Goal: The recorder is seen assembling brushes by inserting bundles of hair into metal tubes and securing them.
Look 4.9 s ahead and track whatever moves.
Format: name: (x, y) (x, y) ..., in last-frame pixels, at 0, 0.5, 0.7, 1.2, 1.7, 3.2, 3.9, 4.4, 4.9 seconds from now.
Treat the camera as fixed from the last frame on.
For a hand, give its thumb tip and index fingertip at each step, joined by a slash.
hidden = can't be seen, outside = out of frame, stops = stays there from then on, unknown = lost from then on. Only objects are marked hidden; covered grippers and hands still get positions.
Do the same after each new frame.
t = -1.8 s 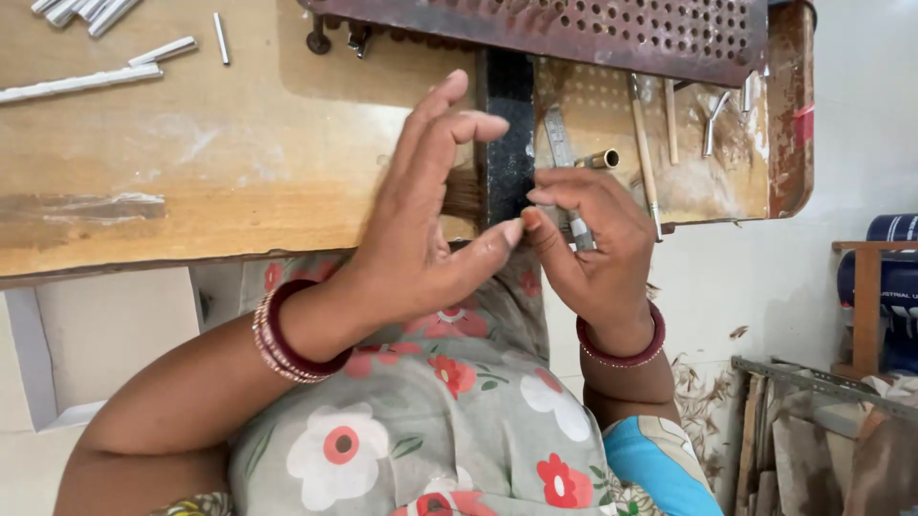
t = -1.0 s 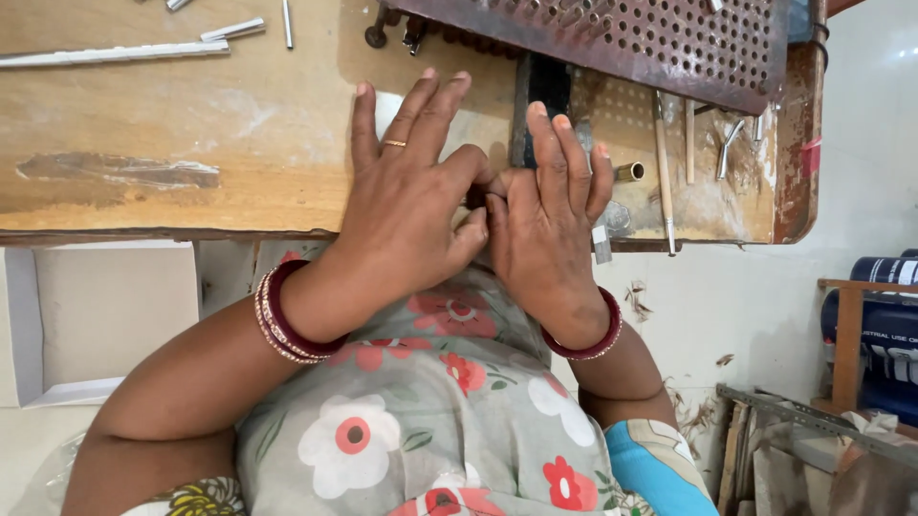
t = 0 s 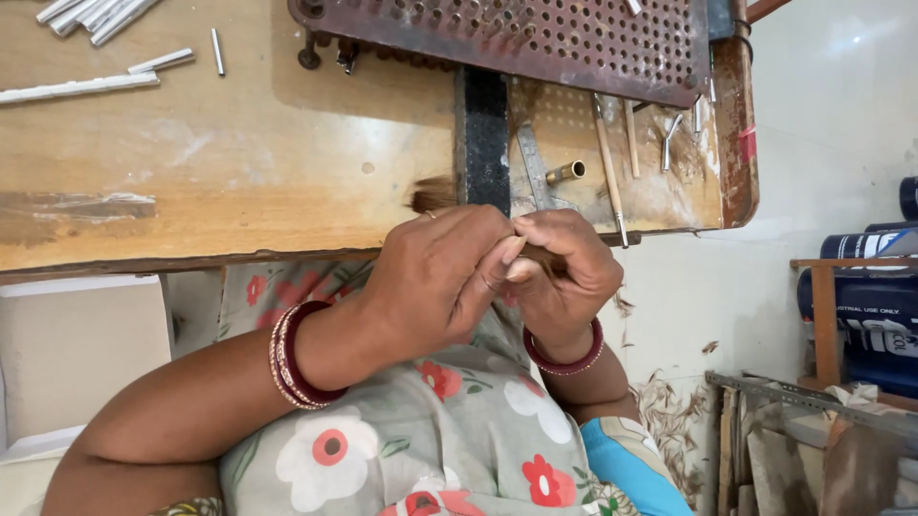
small tuft of brown hair: (528, 254) (462, 215) (438, 201) (459, 193) (480, 209) hidden hidden hidden hidden
left hand: (513, 247)/(499, 248) (388, 154)/(393, 178) (404, 159)/(399, 184) (438, 173)/(419, 190) (464, 218)/(454, 204) (545, 241)/(536, 246) (565, 187)/(609, 109) (567, 181)/(604, 88) (452, 140)/(427, 160)
right hand: (512, 264)/(523, 225) (541, 226)/(560, 206) (457, 206)/(461, 201) (459, 202)/(475, 211) (502, 206)/(506, 196) (544, 262)/(549, 241) (595, 173)/(595, 176) (550, 234)/(613, 147) (557, 180)/(582, 161)

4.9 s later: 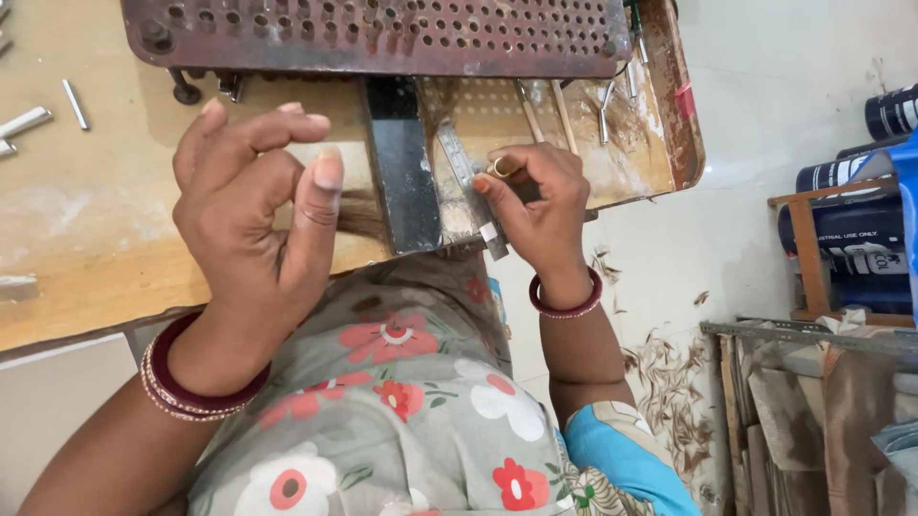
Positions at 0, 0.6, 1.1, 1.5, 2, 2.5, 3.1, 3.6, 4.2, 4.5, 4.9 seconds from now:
small tuft of brown hair: hidden hidden hidden hidden (491, 228) (509, 219) (530, 210) (501, 233) (465, 261) stops
short brass tube: (501, 169) (512, 161) (501, 158) (492, 171) (474, 169) stops
silver metal ferrule: hidden hidden hidden hidden hidden hidden hidden (214, 130) (439, 267) (439, 271) (429, 274)
left hand: (332, 167)/(310, 193) (305, 164)/(292, 192) (296, 160)/(269, 146) (307, 169)/(270, 149) (459, 225)/(460, 210) (444, 246)/(439, 259) (6, 78)/outside (192, 145)/(191, 124) (415, 276)/(417, 251) stops
right hand: (481, 179)/(505, 156) (477, 171)/(507, 162) (471, 172)/(502, 168) (499, 152)/(515, 155) (536, 228)/(524, 219) (461, 267)/(468, 231) (543, 224)/(549, 206) (522, 237)/(525, 209) (488, 264)/(482, 246) (467, 269)/(479, 251) (443, 273)/(460, 258)

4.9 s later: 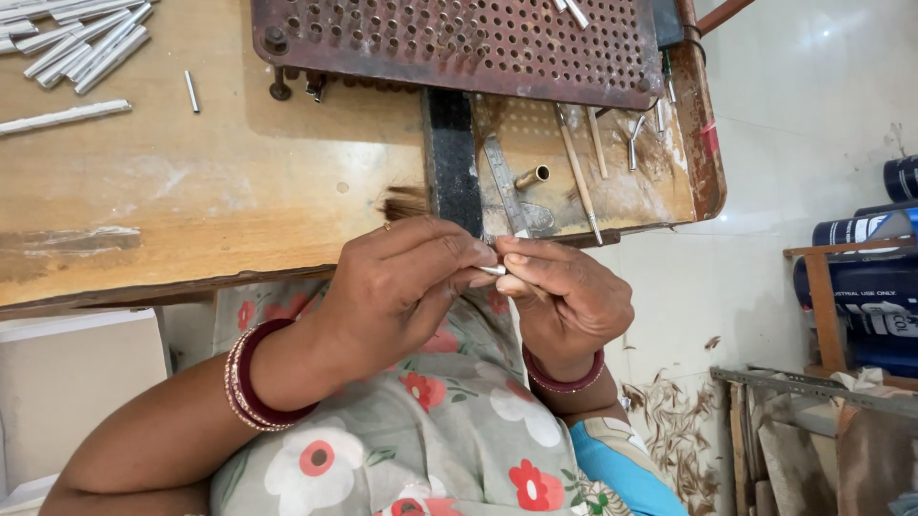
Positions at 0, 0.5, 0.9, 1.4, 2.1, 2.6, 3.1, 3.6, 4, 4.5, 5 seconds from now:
small tuft of brown hair: (517, 267) (519, 265) (520, 267) hidden hidden (417, 179) (481, 258) (482, 258) (483, 258) (577, 249) (537, 271)
silver metal ferrule: (491, 269) (485, 261) (485, 268) (474, 265) (430, 186) (444, 201) (493, 269) (495, 290) (492, 277) (570, 278) (547, 296)
wooden stick with metal tip: (578, 172) (578, 172) (578, 172) (578, 172) (533, 263) (515, 264) (598, 167) stops
left hand: (473, 274)/(479, 251) (467, 269)/(472, 250) (473, 278)/(477, 258) (483, 279)/(483, 258) (416, 193)/(425, 182) (437, 216)/(437, 212) (496, 285)/(489, 285) (468, 260)/(473, 262) (492, 287)/(492, 262) (514, 333)/(512, 289) (501, 318)/(504, 293)
right hand: (499, 272)/(515, 260) (509, 309)/(534, 238) (518, 343)/(548, 228) (506, 295)/(510, 267) (547, 269)/(565, 260) (523, 269)/(540, 255) (505, 300)/(515, 254) (498, 306)/(513, 284) (487, 294)/(500, 283) (567, 298)/(590, 281) (558, 294)/(560, 280)

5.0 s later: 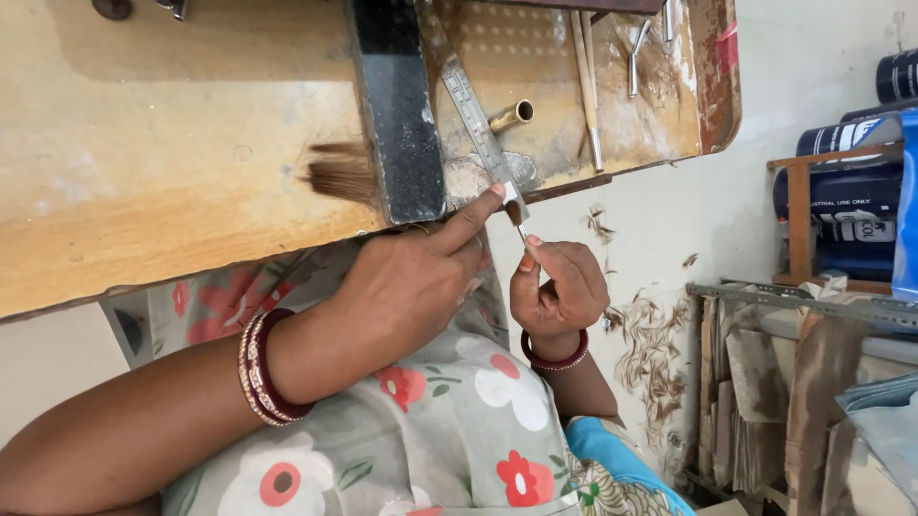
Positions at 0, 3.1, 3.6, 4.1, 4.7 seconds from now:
small tuft of brown hair: (514, 212) outside stops
silver metal ferrule: (525, 241) outside stops
right hand: (534, 251)/(535, 235) (693, 73)/(669, 89) (674, 81)/(654, 100) (723, 41)/(704, 68) (562, 370)/(491, 202)

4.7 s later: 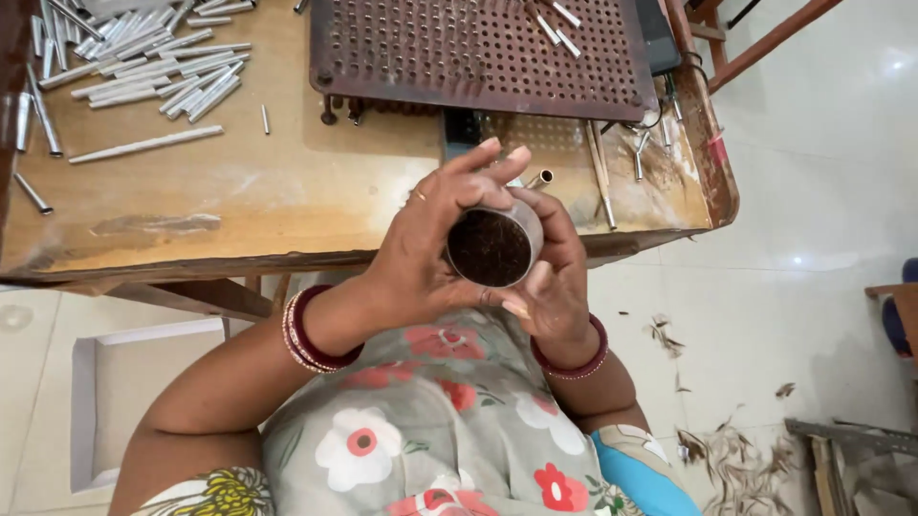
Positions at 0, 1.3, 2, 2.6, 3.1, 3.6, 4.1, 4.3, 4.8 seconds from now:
thick round bundle of brown hair: (489, 248) (437, 267) (438, 258) (441, 254) (445, 250) (447, 250) (457, 251) (436, 278) (443, 264)
wide silvery ring sleeve: (499, 244) (434, 272) (433, 261) (445, 275) (434, 269) (437, 264) (439, 275) (422, 287) (434, 264)
left hand: (520, 310)/(502, 198) (458, 290)/(460, 198) (458, 299)/(454, 190) (450, 270)/(461, 198) (462, 291)/(449, 196) (443, 267)/(440, 185) (448, 300)/(466, 212) (439, 338)/(474, 256) (456, 272)/(444, 222)
right hand: (547, 273)/(510, 193) (462, 293)/(430, 274) (454, 291)/(436, 261) (442, 287)/(448, 273) (451, 293)/(438, 256) (433, 279)/(442, 270) (451, 294)/(453, 289) (449, 320)/(451, 314) (434, 297)/(435, 267)

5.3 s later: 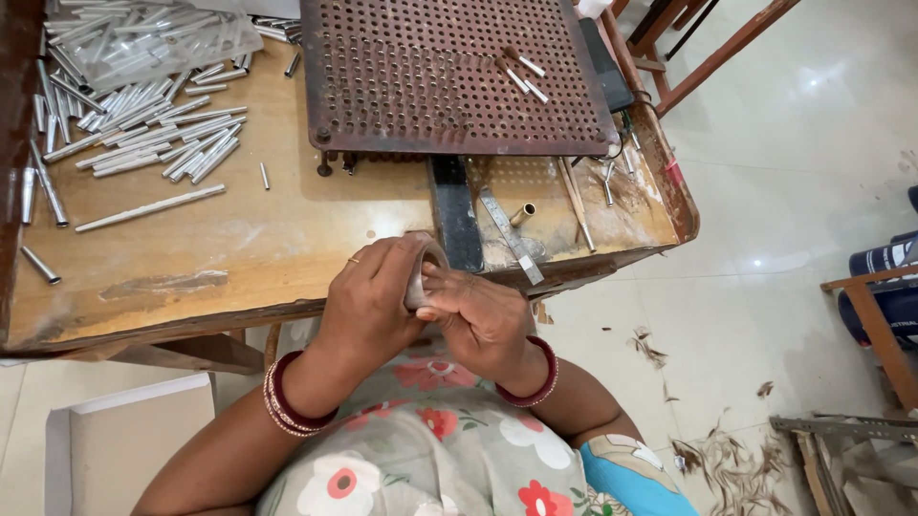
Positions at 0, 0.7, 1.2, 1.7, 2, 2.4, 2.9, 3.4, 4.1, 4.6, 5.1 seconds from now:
thick round bundle of brown hair: (427, 268) hidden hidden hidden (374, 222) (385, 214) (377, 219) (394, 216) (433, 223) (416, 227) (405, 233)
wide silvery ring sleeve: (422, 275) (420, 281) (396, 283) (367, 217) (437, 205) (591, 298) hidden hidden hidden hidden hidden
flat bunch of loose brown hair: (415, 240) (415, 240) (415, 240) (415, 240) (415, 240) (415, 240) (415, 240) (418, 275) (465, 208) (420, 188) hidden
left hand: (430, 293)/(419, 237) (426, 296)/(434, 230) (416, 275)/(390, 232) (353, 245)/(345, 164) (363, 239)/(356, 204) (353, 237)/(354, 213) (352, 243)/(353, 212) (370, 238)/(369, 212) (412, 258)/(415, 158) (405, 245)/(407, 199) (418, 268)/(390, 179)
right hand: (422, 303)/(430, 295) (436, 304)/(442, 294) (408, 309)/(412, 308) (375, 224)/(372, 225) (452, 225)/(447, 221) (595, 301)/(596, 298) (413, 262)/(419, 224) (426, 279)/(432, 276) (472, 209)/(480, 208) (424, 198)/(428, 198) (410, 195)/(419, 193)

